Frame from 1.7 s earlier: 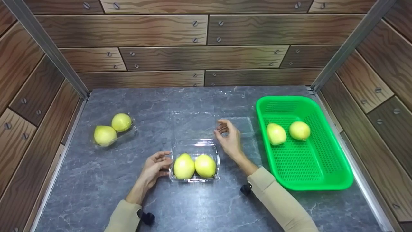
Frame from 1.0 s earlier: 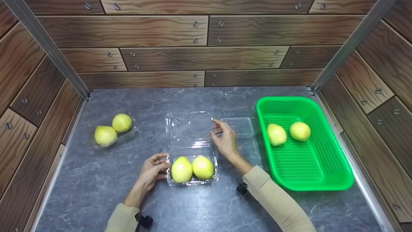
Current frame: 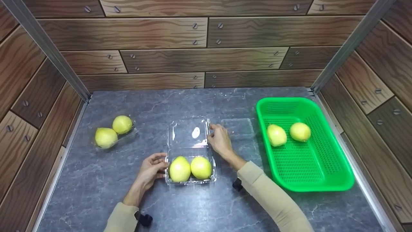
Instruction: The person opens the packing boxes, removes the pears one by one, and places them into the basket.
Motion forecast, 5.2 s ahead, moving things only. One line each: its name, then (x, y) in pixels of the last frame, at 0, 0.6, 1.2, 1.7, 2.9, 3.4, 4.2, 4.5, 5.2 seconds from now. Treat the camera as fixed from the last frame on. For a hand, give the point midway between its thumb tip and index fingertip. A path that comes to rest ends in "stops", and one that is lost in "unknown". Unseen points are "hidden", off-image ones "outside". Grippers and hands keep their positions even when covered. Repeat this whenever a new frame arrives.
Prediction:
round yellow pear: (201, 168) (201, 168) (201, 168) (201, 168) (204, 166) (204, 166) (203, 166) (204, 164) (212, 162)
right hand: (215, 133) (213, 135) (216, 136) (215, 146) (205, 166) (204, 170) (202, 170) (203, 168) (212, 165)

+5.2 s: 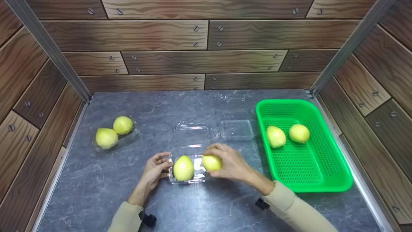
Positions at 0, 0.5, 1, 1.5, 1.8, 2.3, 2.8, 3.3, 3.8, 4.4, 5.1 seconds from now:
round yellow pear: (212, 162) (226, 163) (250, 152) (275, 143) (287, 140) (295, 143) (296, 142) (299, 140) (298, 138) (301, 136) (302, 137)
right hand: (212, 166) (226, 165) (248, 156) (273, 144) (284, 142) (292, 143) (292, 142) (295, 139) (293, 138) (292, 133) (266, 129)

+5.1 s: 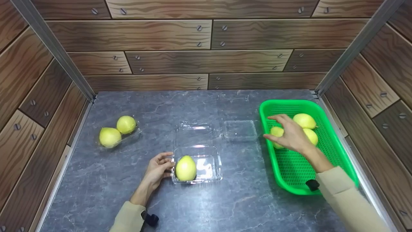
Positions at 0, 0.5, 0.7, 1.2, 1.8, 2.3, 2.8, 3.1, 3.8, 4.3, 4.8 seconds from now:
right hand: (270, 130) (248, 137) (238, 142) (217, 155) (201, 163) (197, 164) (192, 166) (191, 167) (189, 168) (191, 166) (195, 163)

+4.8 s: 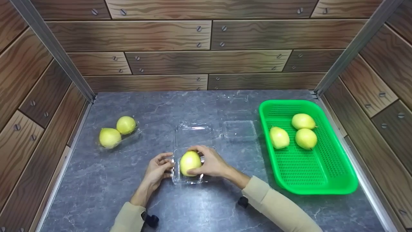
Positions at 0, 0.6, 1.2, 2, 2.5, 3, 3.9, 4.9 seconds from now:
large yellow pear: (191, 164) (201, 160) (223, 159) (258, 148) (273, 143) (287, 144) (301, 152) (308, 158)
right hand: (195, 163) (205, 160) (227, 160) (259, 149) (275, 143) (288, 144) (303, 150) (307, 157)

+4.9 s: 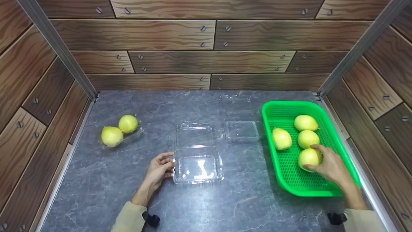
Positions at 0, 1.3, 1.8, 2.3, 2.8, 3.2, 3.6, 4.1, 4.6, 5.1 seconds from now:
clear plastic clamshell box: (198, 154) (198, 154) (198, 154) (198, 154) (198, 153) (198, 154) (198, 153) (198, 152) (199, 146) (200, 139)
left hand: (182, 162) (181, 162) (181, 161) (181, 161) (181, 161) (182, 161) (182, 161) (182, 160) (183, 154) (185, 145)
right hand: (309, 158) (310, 156) (296, 147) (266, 147) (237, 159) (220, 171) (211, 179) (211, 181) (212, 175) (213, 165)

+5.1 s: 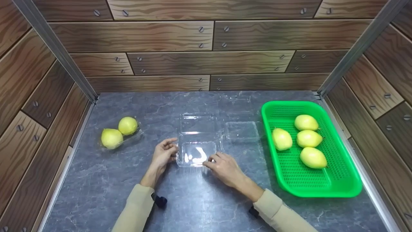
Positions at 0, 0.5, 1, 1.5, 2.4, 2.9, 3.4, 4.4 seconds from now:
clear plastic clamshell box: (200, 140) (200, 132) (200, 127) (200, 123) stops
left hand: (185, 146) (186, 138) (186, 133) (187, 130) (170, 134) (141, 135) (132, 137) (137, 145)
right hand: (212, 167) (213, 158) (212, 151) (212, 148) stops

